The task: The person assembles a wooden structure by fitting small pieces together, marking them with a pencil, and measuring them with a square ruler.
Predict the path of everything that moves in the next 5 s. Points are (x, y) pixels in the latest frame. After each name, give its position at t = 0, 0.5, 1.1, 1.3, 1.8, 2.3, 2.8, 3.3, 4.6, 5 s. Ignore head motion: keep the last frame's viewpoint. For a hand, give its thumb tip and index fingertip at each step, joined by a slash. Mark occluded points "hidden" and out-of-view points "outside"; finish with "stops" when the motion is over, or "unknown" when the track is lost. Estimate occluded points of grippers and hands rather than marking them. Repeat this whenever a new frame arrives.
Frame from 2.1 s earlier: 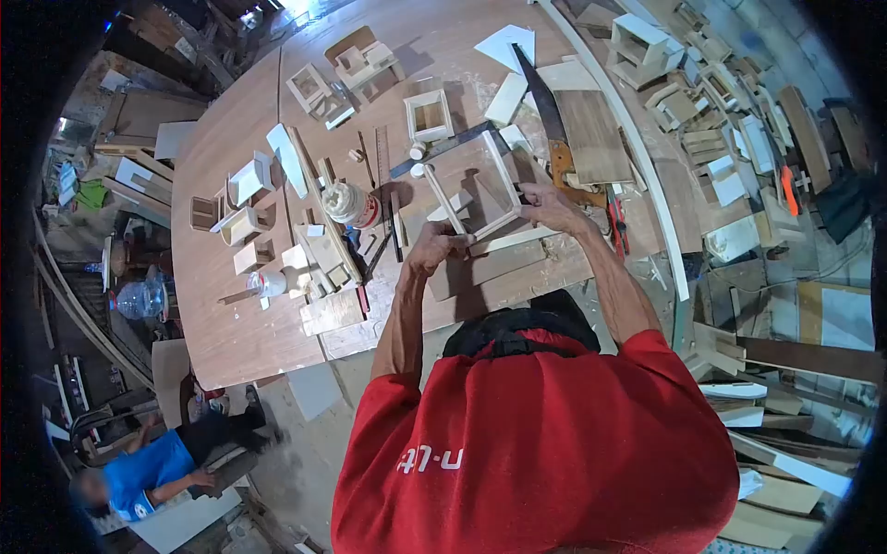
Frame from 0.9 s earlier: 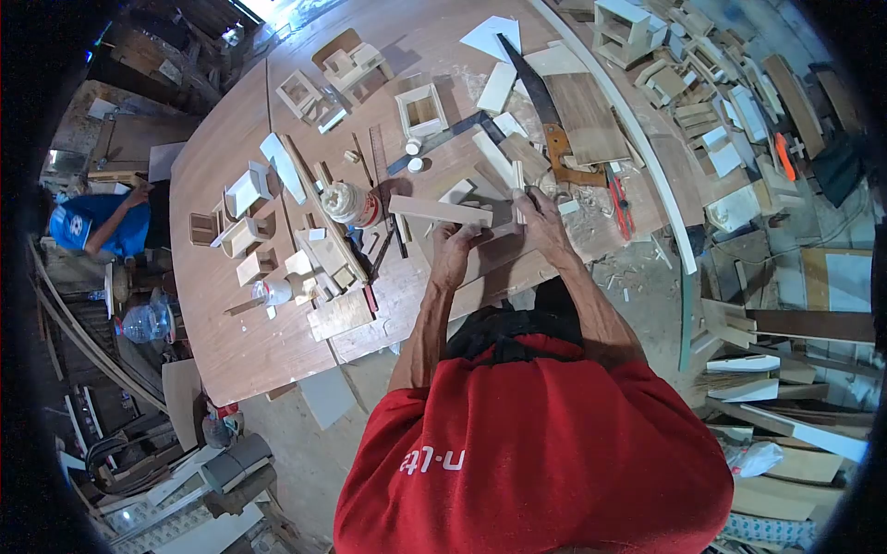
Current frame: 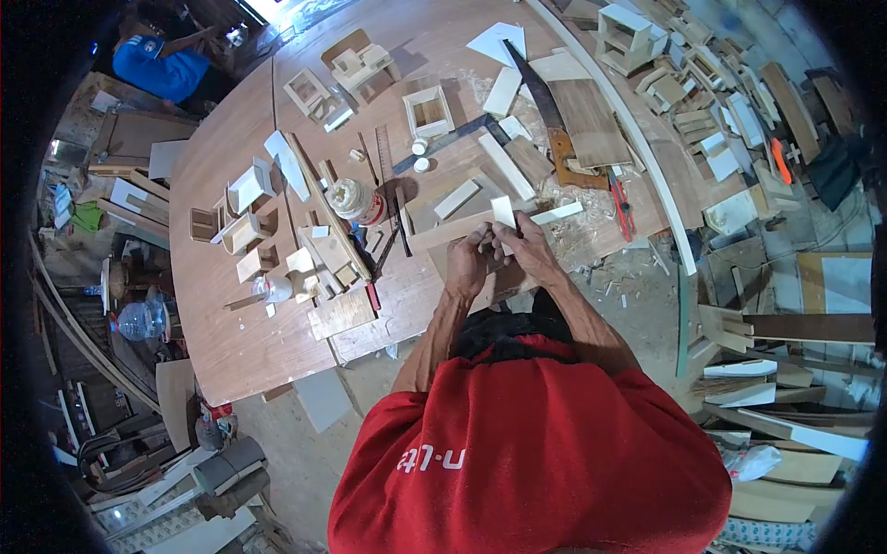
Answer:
long pale wooden strip: (452, 231) (472, 243) (485, 234) (486, 229) (487, 221) (485, 218) (482, 220) (494, 236) (478, 140) (386, 177)
short pale wooden strip: (504, 213) (505, 216) (502, 217) (502, 214) (502, 208) (501, 206) (496, 208) (492, 215) (468, 192) (380, 238)
left hand: (480, 226)/(494, 228) (493, 229)/(490, 218) (499, 230)/(499, 224) (502, 224)/(499, 223) (501, 215)/(501, 217) (501, 212)/(501, 215) (494, 211)/(492, 216) (484, 223)/(474, 217) (487, 191)/(489, 190) (402, 231)/(406, 228)
right hand: (496, 225)/(498, 229) (504, 228)/(504, 227) (510, 225)/(507, 219) (509, 225)/(503, 211) (510, 219)/(505, 201) (508, 216)/(503, 200) (503, 217)/(502, 209) (499, 216)/(494, 208) (502, 186)/(491, 186) (440, 228)/(445, 227)

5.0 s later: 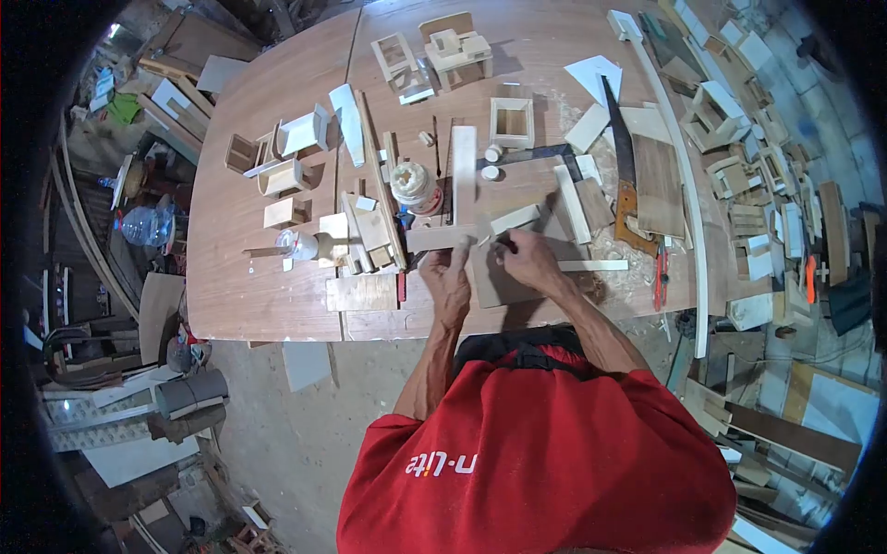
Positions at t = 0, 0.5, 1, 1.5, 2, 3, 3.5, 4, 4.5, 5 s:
long pale wooden strip: (464, 180) (405, 202) (429, 189) (527, 189) (546, 198) (534, 198) (556, 202) (570, 211) (566, 208) (563, 208)
short pale wooden strip: (438, 238) (397, 260) (407, 249) (474, 228) (488, 230) (481, 230) (501, 230) stops
dark pencil: (451, 244) (446, 258) (489, 246) (585, 236) (557, 245) (580, 249) (579, 248) (583, 255) (580, 262) (578, 263)
left hand: (464, 240)/(467, 237) (408, 259)/(414, 255) (422, 252)/(431, 246) (492, 243)/(497, 238) (503, 250)/(505, 247) (498, 243)/(500, 243) (516, 248)/(519, 247) (524, 255)/(528, 257) stops
right hand: (495, 245)/(499, 244) (431, 260)/(429, 257) (487, 255)/(483, 248) (625, 258)/(613, 244) (579, 255)/(575, 243) (592, 258)/(591, 248) (593, 254)/(590, 247) (566, 249)/(567, 244) (564, 256)/(562, 248) (566, 257)/(562, 250)

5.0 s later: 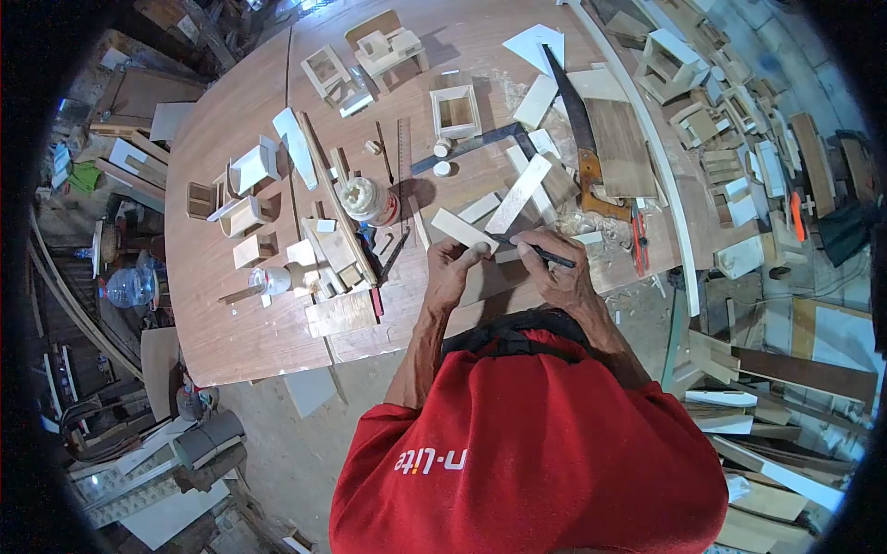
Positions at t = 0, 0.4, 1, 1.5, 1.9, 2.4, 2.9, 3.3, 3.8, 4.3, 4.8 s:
long pale wooden strip: (518, 194) (506, 195) (525, 198) (530, 177) (531, 179) (534, 174) (534, 174) (534, 174) (536, 179) (517, 187) (516, 186)
long pale wooden strip: (529, 183) (529, 183) (529, 183) (529, 183) (529, 183) (525, 187) (523, 185) (526, 183) (502, 191) stops
short pale wooden strip: (464, 231) (459, 233) (469, 241) (469, 249) (466, 251) stops
dark pencil: (541, 252) (563, 241) (542, 208) (544, 194) hidden hidden hidden hidden (554, 203) (543, 217) (542, 217)
left hand: (482, 249)/(487, 247) (476, 248)/(480, 243) (485, 251)/(491, 254) (481, 260)/(483, 270) (474, 262)/(470, 276) (512, 224)/(506, 231) (509, 208)/(505, 216) (515, 207)/(508, 209) (505, 183)/(511, 184) stops
right hand: (527, 247)/(522, 240) (559, 221)/(546, 238) (526, 213)/(530, 221) (531, 200)/(543, 199) (532, 207)/(559, 189) (534, 214)/(558, 195) (527, 210)/(557, 192) (530, 214)/(556, 196) (538, 212)/(558, 197) (518, 224)/(536, 216) (522, 224)/(527, 217)

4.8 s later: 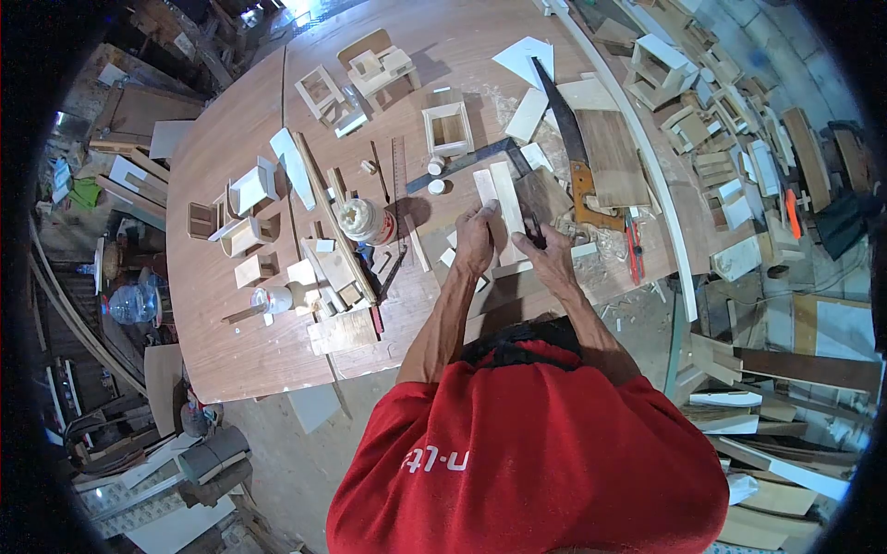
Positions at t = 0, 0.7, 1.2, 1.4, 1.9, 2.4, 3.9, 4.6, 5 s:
long pale wooden strip: (509, 202) (506, 210) (505, 213) (505, 213) (498, 209) (490, 212) (491, 219) (491, 219) (484, 224)
long pale wooden strip: (492, 211) (490, 216) (491, 218) (491, 217) (486, 216) (480, 222) (479, 234) stops
dark pencil: (535, 231) (533, 234) (534, 238) (533, 238) (534, 236) (524, 236) (546, 249) (544, 247) (520, 239)
left hand: (494, 202)/(506, 195) (490, 205)/(503, 203) (489, 205)/(502, 201) (493, 204)/(506, 198) (495, 202)/(501, 197) (484, 204)/(484, 195) (462, 196)/(483, 199) (464, 198)/(481, 199) (457, 202)/(468, 204)
right hand: (515, 240)/(520, 232) (516, 241)/(516, 219) (515, 241)/(517, 221) (515, 243)/(517, 223) (514, 240)/(523, 227) (511, 258)/(528, 227) (523, 262)/(523, 236) (520, 262)/(523, 242) (506, 271)/(521, 236)

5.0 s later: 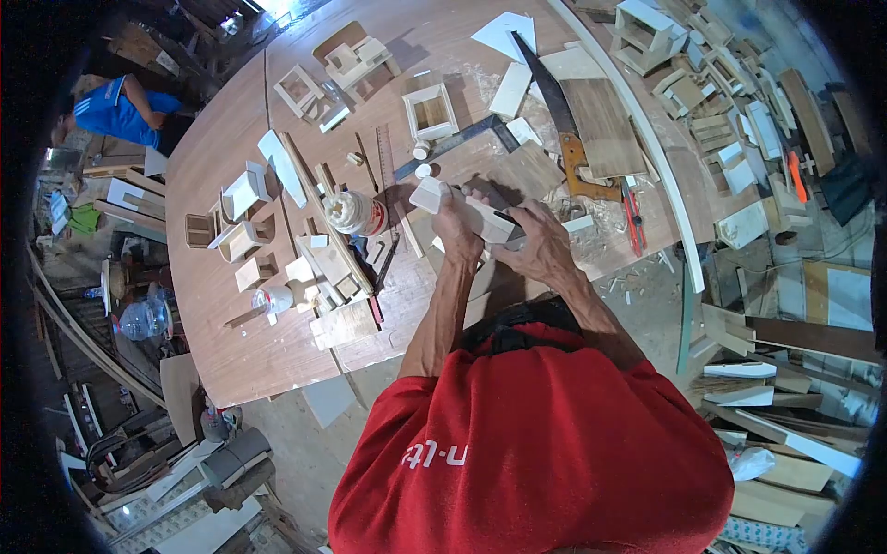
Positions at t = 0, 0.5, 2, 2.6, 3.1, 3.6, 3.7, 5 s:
long pale wooden strip: (471, 205) (490, 198) (483, 242) (399, 272) (419, 265) (454, 254) stops
long pale wooden strip: (459, 217) (478, 210) (482, 257) (406, 283) (428, 276) (461, 266) stops
short pale wooden strip: (446, 248) (446, 248) hidden (462, 264) (465, 212) stops
long thin wooden slat: (577, 224) (577, 224) (577, 224) (577, 224) (548, 241) (530, 230) stops
dark pencil: (509, 217) (532, 221) (520, 242) (485, 248) (485, 200) (537, 222) (535, 229) (519, 236)
left hand: (442, 185)/(455, 186) (451, 242)/(436, 228) (479, 265)/(476, 225) (416, 297)/(402, 274) (438, 288)/(422, 260) (473, 281)/(458, 247) (473, 280)/(457, 247) (467, 276)/(459, 250)
right hand: (497, 251)/(510, 213) (517, 240)/(530, 211) (517, 265)/(517, 229) (490, 258)/(479, 242) (481, 207)/(480, 196) (541, 213)/(528, 221) (528, 222)/(522, 224) (496, 247)/(492, 245)

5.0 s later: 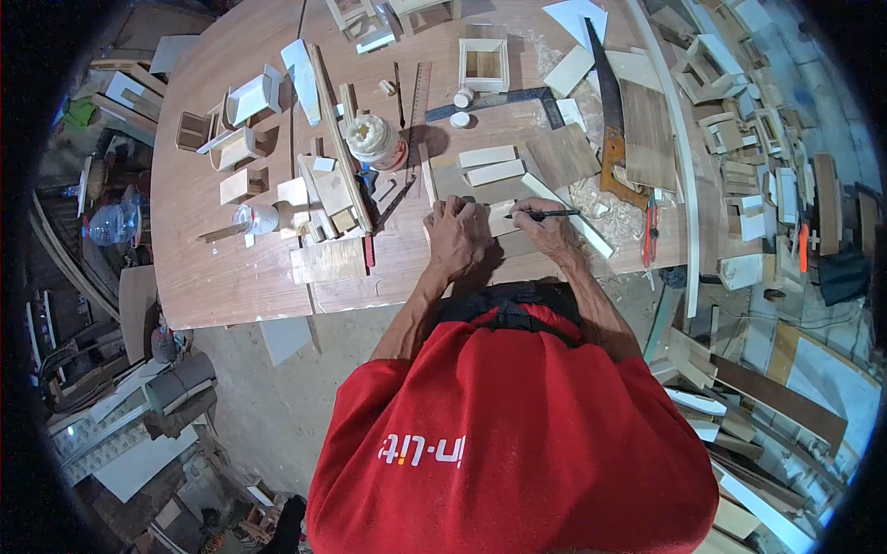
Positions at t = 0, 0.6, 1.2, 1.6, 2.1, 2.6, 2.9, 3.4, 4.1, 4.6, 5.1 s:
dark pencil: (546, 213) (545, 213) (546, 211) (547, 228) (546, 231) (562, 208) (580, 197) (582, 207) (583, 208) (584, 208) (586, 200)
small round wooden piece: (463, 98) (463, 98) (463, 98) (463, 98) (463, 98) (463, 98) (463, 98) (468, 98) (490, 65) stops
small round wooden piece: (460, 119) (460, 119) (460, 119) (460, 119) (460, 119) (460, 119) (460, 119) (460, 119) (460, 119) (452, 111) (481, 69)
left hand: (479, 238)/(479, 210) (478, 240)/(479, 209) (477, 244)/(478, 208) (474, 237)/(470, 201) (396, 212)/(389, 201) (452, 198)/(442, 182) (462, 137)/(456, 121) (474, 103)/(461, 97) (466, 64)/(450, 54) (466, 121)/(460, 112) (469, 72)/(456, 59)
right hand: (520, 218)/(515, 214) (519, 216)/(514, 213) (519, 216)/(514, 213) (523, 211)/(519, 203) (528, 209)/(526, 198) (550, 190)/(550, 179) (568, 179)/(572, 172) (571, 189)/(574, 180) (573, 190)/(575, 180) (574, 191)/(575, 180) (578, 180)/(579, 175)

